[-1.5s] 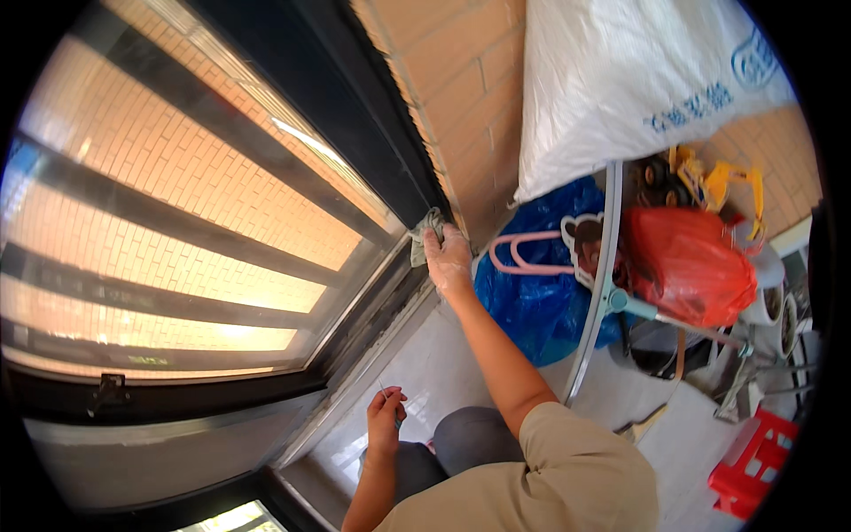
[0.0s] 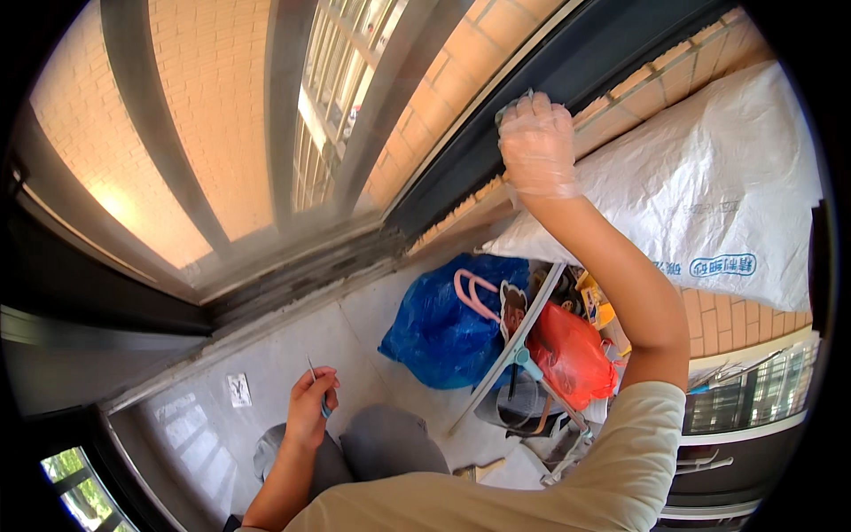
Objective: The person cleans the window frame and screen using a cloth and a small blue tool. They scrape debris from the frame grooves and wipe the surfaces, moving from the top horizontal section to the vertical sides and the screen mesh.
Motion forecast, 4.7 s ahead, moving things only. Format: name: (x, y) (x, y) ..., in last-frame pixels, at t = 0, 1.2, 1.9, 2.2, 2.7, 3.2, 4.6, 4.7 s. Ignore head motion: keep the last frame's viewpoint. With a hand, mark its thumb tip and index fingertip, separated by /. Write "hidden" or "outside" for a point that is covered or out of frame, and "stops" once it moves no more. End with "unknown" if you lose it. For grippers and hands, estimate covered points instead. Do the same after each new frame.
gray-green cleaning cloth: (512, 112) (373, 294) (388, 257) (389, 245) (403, 234) (397, 232) (390, 239) (391, 239)
small blue-handled scissors: (322, 396) (308, 420) (302, 420) stops
left hand: (326, 375)/(331, 370) (309, 397)/(312, 393) (302, 396)/(304, 394) (299, 395)/(301, 393) (297, 394)/(301, 392) (303, 394)/(305, 392) (301, 398)/(302, 397) (301, 400)/(302, 399)
right hand: (509, 128)/(510, 120) (379, 286)/(372, 277) (395, 258)/(398, 251) (398, 240)/(400, 240) (401, 229)/(405, 230) (401, 226)/(404, 231) (388, 233)/(386, 238) (392, 235)/(390, 240)

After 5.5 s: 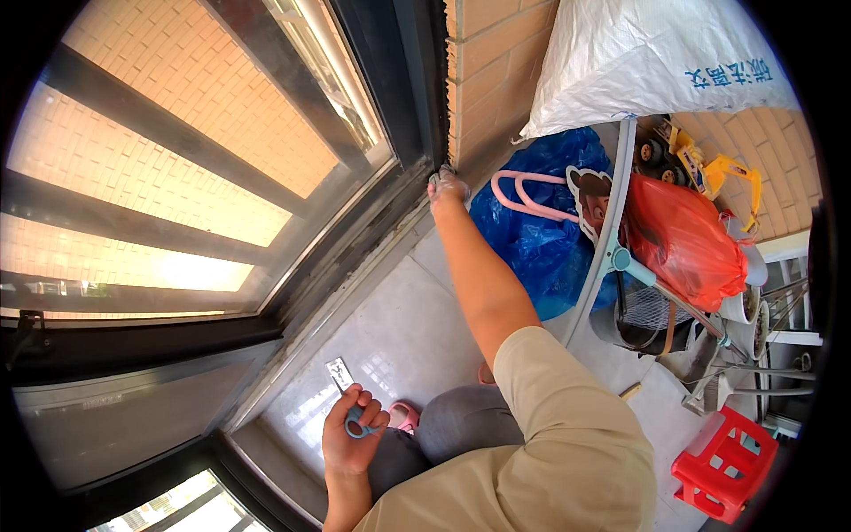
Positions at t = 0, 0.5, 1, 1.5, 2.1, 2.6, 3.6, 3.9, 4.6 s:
gray-green cleaning cloth: (443, 176) (443, 173) (443, 173) (440, 175) (428, 191) (410, 204) (346, 272) (330, 315) (338, 292)
small blue-handled scissors: (352, 418) (353, 424) (350, 425) (352, 430) (357, 420) (365, 422) (365, 426) (323, 411) (294, 328)
left hand: (353, 393)/(354, 393) (353, 398)/(355, 395) (348, 401)/(350, 398) (350, 409)/(352, 406) (358, 397)/(359, 395) (366, 399)/(369, 397) (366, 402)/(371, 398) (329, 389)/(326, 381) (316, 311)/(312, 311)
right hand: (439, 164)/(445, 170) (440, 161)/(443, 167) (446, 165)/(448, 169) (439, 168)/(444, 171) (419, 190)/(423, 185) (401, 205)/(412, 194) (340, 275)/(350, 258) (336, 313)/(322, 295) (343, 293)/(333, 262)

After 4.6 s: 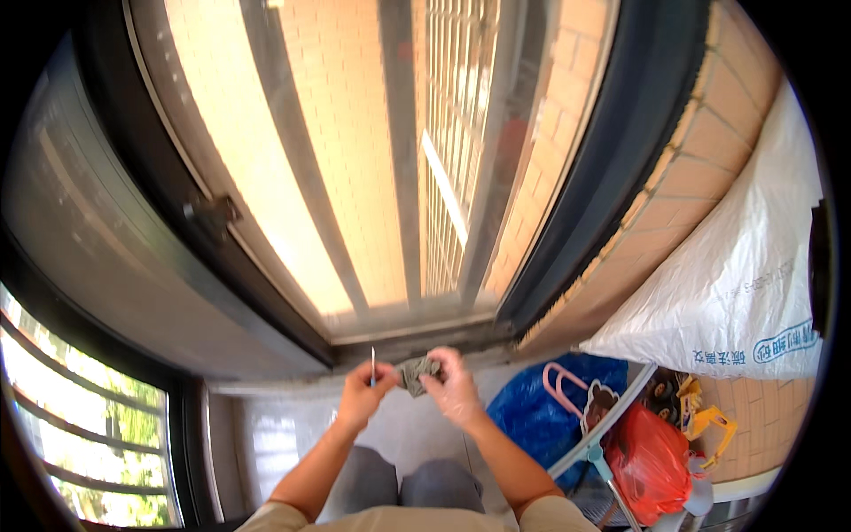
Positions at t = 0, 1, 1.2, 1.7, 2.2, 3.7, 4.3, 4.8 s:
small blue-handled scissors: (374, 375) (140, 176) (140, 186) (145, 190) (148, 195) (149, 190) hidden hidden
left hand: (398, 375)/(394, 373) (156, 154)/(133, 175) (158, 165)/(133, 184) (161, 169)/(140, 189) (161, 175)/(142, 193) (156, 173)/(143, 179) (169, 185)/(170, 163) (169, 193)/(168, 170)

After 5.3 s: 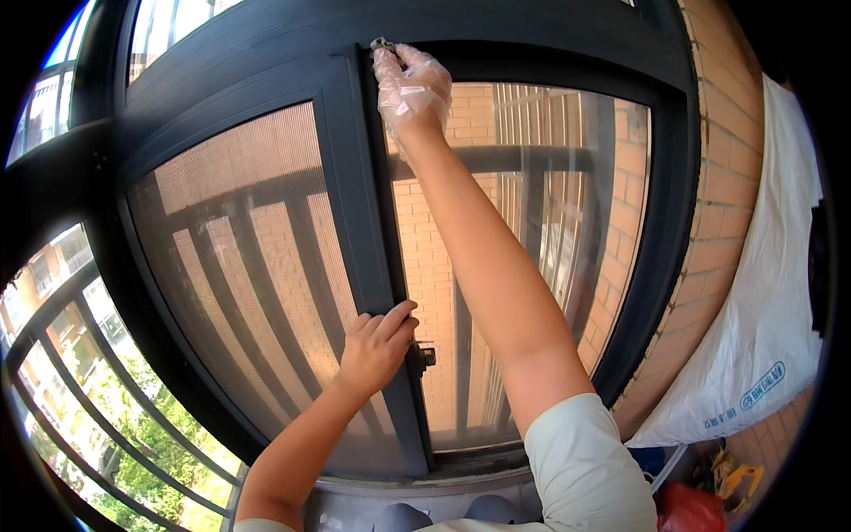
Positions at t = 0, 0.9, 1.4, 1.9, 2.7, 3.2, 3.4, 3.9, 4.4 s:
gray-green cleaning cloth: (384, 49) (395, 274) (398, 354) (397, 344) (429, 341) (415, 334) (416, 334) (420, 347) (437, 352)
small blue-handled scissors: hidden (340, 333) (343, 337) (339, 339) (338, 336) (355, 336) (355, 329) (359, 325) (360, 334)
left hand: (401, 334)/(411, 326) (356, 315)/(360, 311) (348, 314)/(358, 308) (344, 314)/(353, 309) (344, 314)/(355, 311) (366, 317)/(377, 314) (368, 321)/(379, 319) (372, 322)/(383, 319) (379, 332)/(386, 325)
right hand: (381, 50)/(395, 50) (400, 288)/(400, 269) (405, 373)/(397, 357) (411, 369)/(406, 356) (434, 346)/(431, 340) (435, 351)/(423, 347) (429, 346)/(422, 340) (435, 345)/(429, 336) (439, 357)/(435, 344)

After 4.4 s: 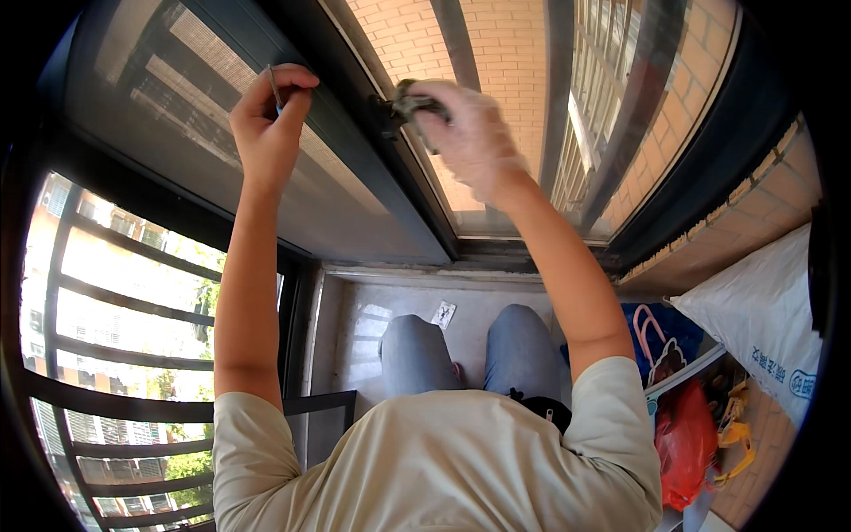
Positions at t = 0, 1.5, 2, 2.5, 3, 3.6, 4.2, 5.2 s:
gray-green cleaning cloth: (419, 109) (426, 213) (413, 150) (435, 209) (457, 249) (403, 194) (334, 109) hidden
small blue-handled scissors: (278, 102) (352, 119) (339, 114) (328, 117) (322, 118) (277, 270) (278, 292) (267, 329)
left hand: (309, 93)/(316, 81) (382, 107)/(378, 98) (376, 105)/(370, 97) (367, 102)/(363, 91) (358, 105)/(354, 91) (289, 241)/(293, 239) (285, 276)/(288, 274) (270, 311)/(270, 309)
right hand: (420, 117)/(415, 98) (433, 192)/(432, 184) (408, 164)/(414, 146) (436, 219)/(434, 209) (456, 256)/(458, 245) (405, 208)/(406, 185) (335, 137)/(329, 96) unknown

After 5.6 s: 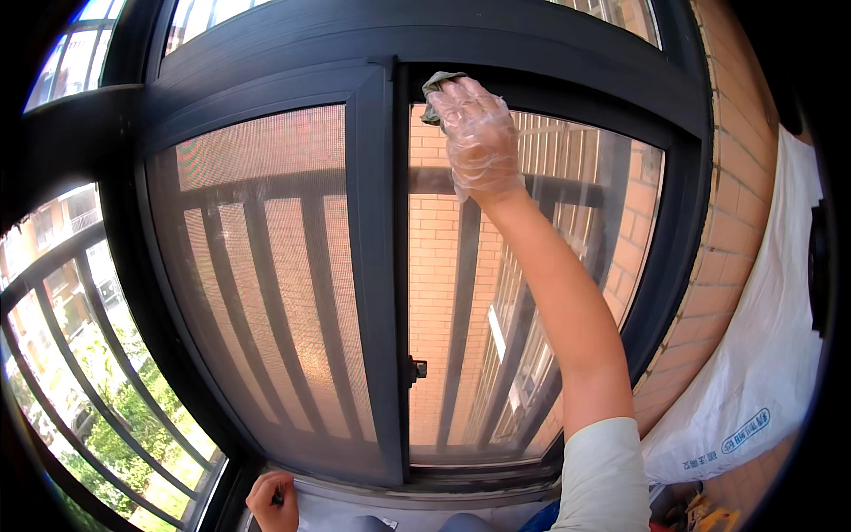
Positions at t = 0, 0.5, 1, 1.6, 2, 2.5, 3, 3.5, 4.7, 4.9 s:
gray-green cleaning cloth: (440, 94) (486, 221) (457, 373) (537, 322) (657, 158) (661, 125) (525, 84) (429, 82) (664, 136) (674, 128)
small blue-handled scissors: (278, 496) (282, 481) (386, 393) (422, 367) (419, 360) (426, 375) (440, 375) (451, 372) (431, 365) (435, 364)
left hand: (287, 480)/(289, 481) (303, 471)/(299, 470) (421, 370)/(425, 370) (446, 359)/(443, 351) (432, 356)/(444, 350) (430, 362)/(447, 352) (435, 363)/(450, 353) (445, 359)/(456, 352) (425, 349)/(440, 341) (427, 347)/(442, 340)
right hand: (448, 118)/(435, 89) (495, 214)/(489, 187) (479, 364)/(463, 342) (556, 311)/(544, 297) (632, 171)/(648, 151) (635, 111)/(644, 134) (499, 98)/(516, 98) (442, 125)/(441, 102) (655, 138)/(664, 131) (659, 139)/(671, 151)

